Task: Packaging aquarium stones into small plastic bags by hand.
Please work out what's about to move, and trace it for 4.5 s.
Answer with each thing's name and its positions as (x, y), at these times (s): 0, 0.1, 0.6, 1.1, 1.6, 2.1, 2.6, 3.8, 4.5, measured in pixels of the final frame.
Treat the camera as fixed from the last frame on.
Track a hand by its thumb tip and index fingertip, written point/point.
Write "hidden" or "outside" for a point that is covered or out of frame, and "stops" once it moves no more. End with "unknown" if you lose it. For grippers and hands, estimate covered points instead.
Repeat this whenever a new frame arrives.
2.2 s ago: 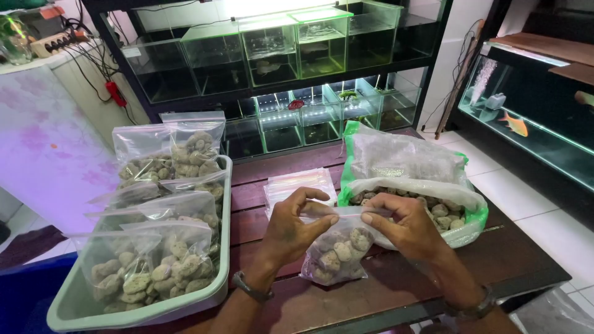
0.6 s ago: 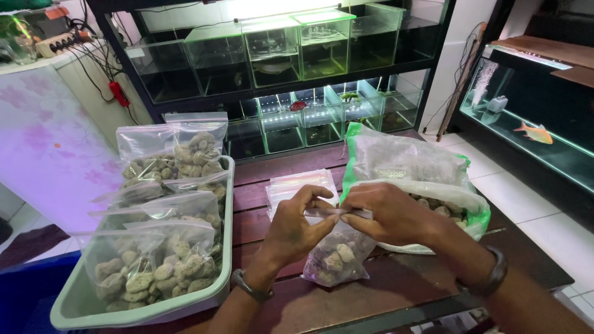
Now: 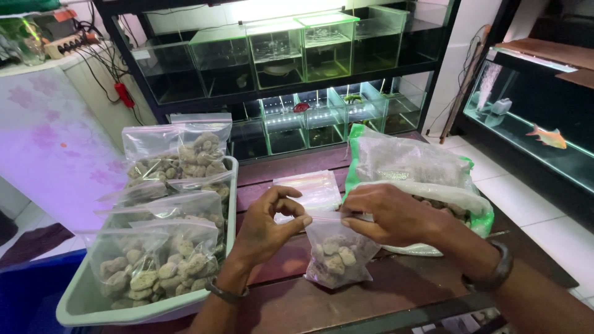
clear zip bag of stones: (339, 250) (339, 250) (340, 248) (348, 240) (299, 190) (168, 130) (163, 173) (149, 183) (149, 183)
white and green sack of stones: (418, 185) (418, 185) (418, 185) (418, 185) (418, 185) (418, 185) (418, 185) (418, 210) (421, 208)
left hand: (309, 222)/(304, 196) (317, 233)/(306, 196) (321, 216)/(319, 220) (333, 248)/(335, 227) (256, 173)/(256, 195) (119, 123)/(131, 137) (126, 179)/(95, 166) (369, 163)/(366, 170) (367, 146)/(367, 156)
right hand: (348, 220)/(347, 223) (349, 219)/(346, 219) (400, 220)/(400, 221) (376, 229)/(368, 228) (281, 227)/(284, 195) (137, 170)/(149, 136) (163, 198)/(176, 184) (454, 169)/(456, 170) (467, 154)/(467, 158)

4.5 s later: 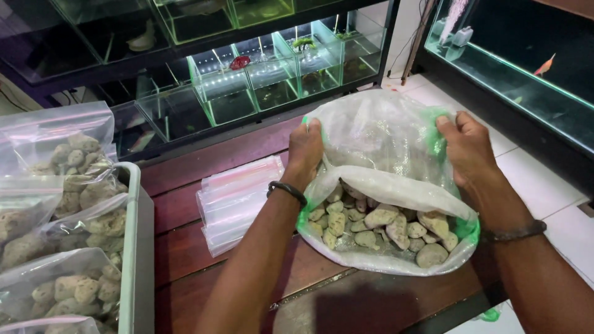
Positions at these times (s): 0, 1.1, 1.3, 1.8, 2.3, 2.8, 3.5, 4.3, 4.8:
white and green sack of stones: (386, 186) (370, 222) (367, 219) (374, 217) (374, 213) (377, 215) (376, 208) (378, 214) (384, 216)
left hand: (314, 120)/(316, 135) (325, 219)/(328, 187) (331, 183)/(329, 186) (330, 169)/(318, 156) (340, 179)/(334, 179) (336, 180)/(322, 181) (296, 231)/(299, 213) (335, 181)/(334, 182) (352, 189)/(348, 183)
right hand: (438, 118)/(438, 125) (409, 255)/(412, 223) (424, 207)/(418, 211) (432, 182)/(435, 184) (409, 181)/(406, 185) (423, 195)/(430, 188) (464, 225)/(456, 224) (428, 181)/(423, 180) (423, 181)/(428, 193)

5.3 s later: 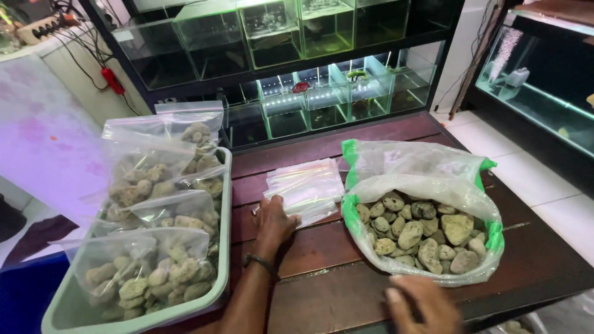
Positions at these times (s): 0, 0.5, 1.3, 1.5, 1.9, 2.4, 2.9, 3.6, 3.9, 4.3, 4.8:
clear zip bag: hidden hidden (305, 193) (304, 194) (307, 196) (304, 200) (321, 240) (306, 192) (301, 185) (320, 218) (323, 212)
left hand: (299, 217)/(283, 208) (281, 202)/(261, 191) (284, 194)/(272, 189) (286, 195)/(270, 180) (293, 193)/(295, 195) (289, 193)/(286, 194) (297, 213)/(296, 212) (318, 204)/(315, 212) (308, 201)/(314, 207) (318, 209)/(316, 218) (326, 214)/(320, 221)
right hand: (391, 291)/(393, 279) (316, 218)/(323, 208) (310, 218)/(316, 201) (311, 213)/(318, 192) (326, 187)/(353, 170) (323, 206)/(325, 197) (358, 249)/(357, 244) (323, 218)/(325, 217) (316, 220)/(318, 205) (318, 225)/(317, 207) (320, 240)/(319, 202)

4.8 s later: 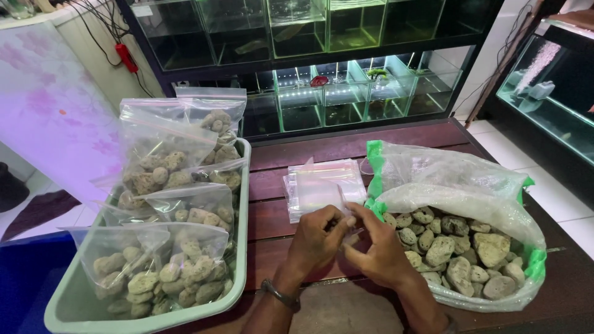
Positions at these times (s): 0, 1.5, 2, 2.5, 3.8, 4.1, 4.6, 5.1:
clear zip bag: (347, 218) (354, 216) (331, 207) (342, 211) (388, 262) (389, 261) (388, 260) (383, 266)
large pale porous stone: (491, 249) (491, 249) (491, 249) (491, 249) (491, 249) (491, 249) (458, 219) (406, 236)
left hand: (352, 221)/(345, 228) (371, 247)/(364, 258) (347, 226)/(340, 238) (401, 294)/(385, 257) (377, 254)/(381, 243) (373, 249)/(377, 240) (372, 253)/(381, 245) (376, 255)/(379, 250)
right hand: (342, 247)/(344, 206) (380, 210)/(378, 204) (362, 222)/(367, 217) (374, 266)/(372, 243) (428, 258)/(441, 237) (438, 273)/(437, 241) (446, 244)/(465, 203) (404, 257)/(412, 228)

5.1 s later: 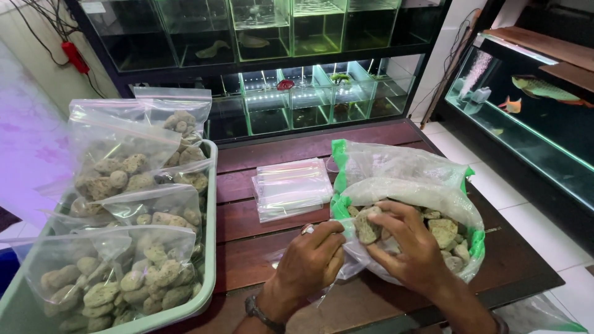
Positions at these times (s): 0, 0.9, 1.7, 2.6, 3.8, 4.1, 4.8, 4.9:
clear zip bag: (348, 255) (359, 243) (357, 238) (360, 239) (347, 243) (346, 248) (337, 251) (337, 251)
beige porous stone: hidden hidden (438, 227) (440, 230) (346, 222) hidden hidden hidden
left hand: (341, 246)/(344, 240) (346, 250)/(349, 255) (358, 257)/(339, 242) (352, 247)/(342, 242) (346, 245)/(337, 243) (342, 243)/(335, 240) (327, 231)/(319, 230) (327, 232)/(319, 230)
right hand: (367, 245)/(373, 217) (378, 220)/(380, 224) (416, 264)/(434, 235) (431, 245)/(442, 227) (359, 229)/(351, 192) (388, 238)/(392, 219) (412, 233)/(416, 224) (414, 236)/(418, 225)

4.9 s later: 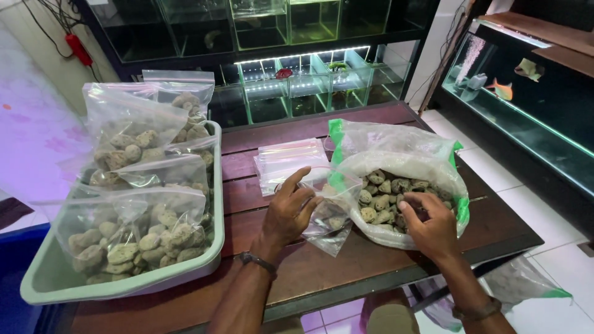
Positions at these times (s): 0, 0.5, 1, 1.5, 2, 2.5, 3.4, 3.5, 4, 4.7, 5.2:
clear zip bag: (331, 213) (331, 210) (333, 210) (334, 208) (331, 208) (337, 204) (337, 204) (337, 205) (339, 203) (340, 205) (334, 206)
small rounded porous stone: hidden hidden hidden (373, 208) (347, 177) hidden hidden hidden hidden hidden hidden
handful of porous stones: hidden hidden hidden hidden hidden hidden hidden hidden hidden (370, 148) (337, 173)
left hand: (321, 197)/(314, 196) (321, 198)/(313, 196) (324, 199)/(317, 199) (326, 201)/(318, 201) (329, 201)/(322, 200) (328, 199)/(321, 200) (328, 199)/(320, 202) (328, 199)/(320, 201) (331, 199)/(324, 201) (334, 199)/(328, 200) (332, 197)/(327, 193)
right hand: (402, 203)/(406, 193) (408, 207)/(411, 195) (385, 209)/(385, 194) (368, 220)/(378, 208) (343, 192)/(344, 169) (368, 217)/(367, 186) (377, 197)/(369, 175) (377, 195)/(372, 182) (380, 201)/(375, 175) (377, 162)/(375, 135) (348, 181)/(339, 186)

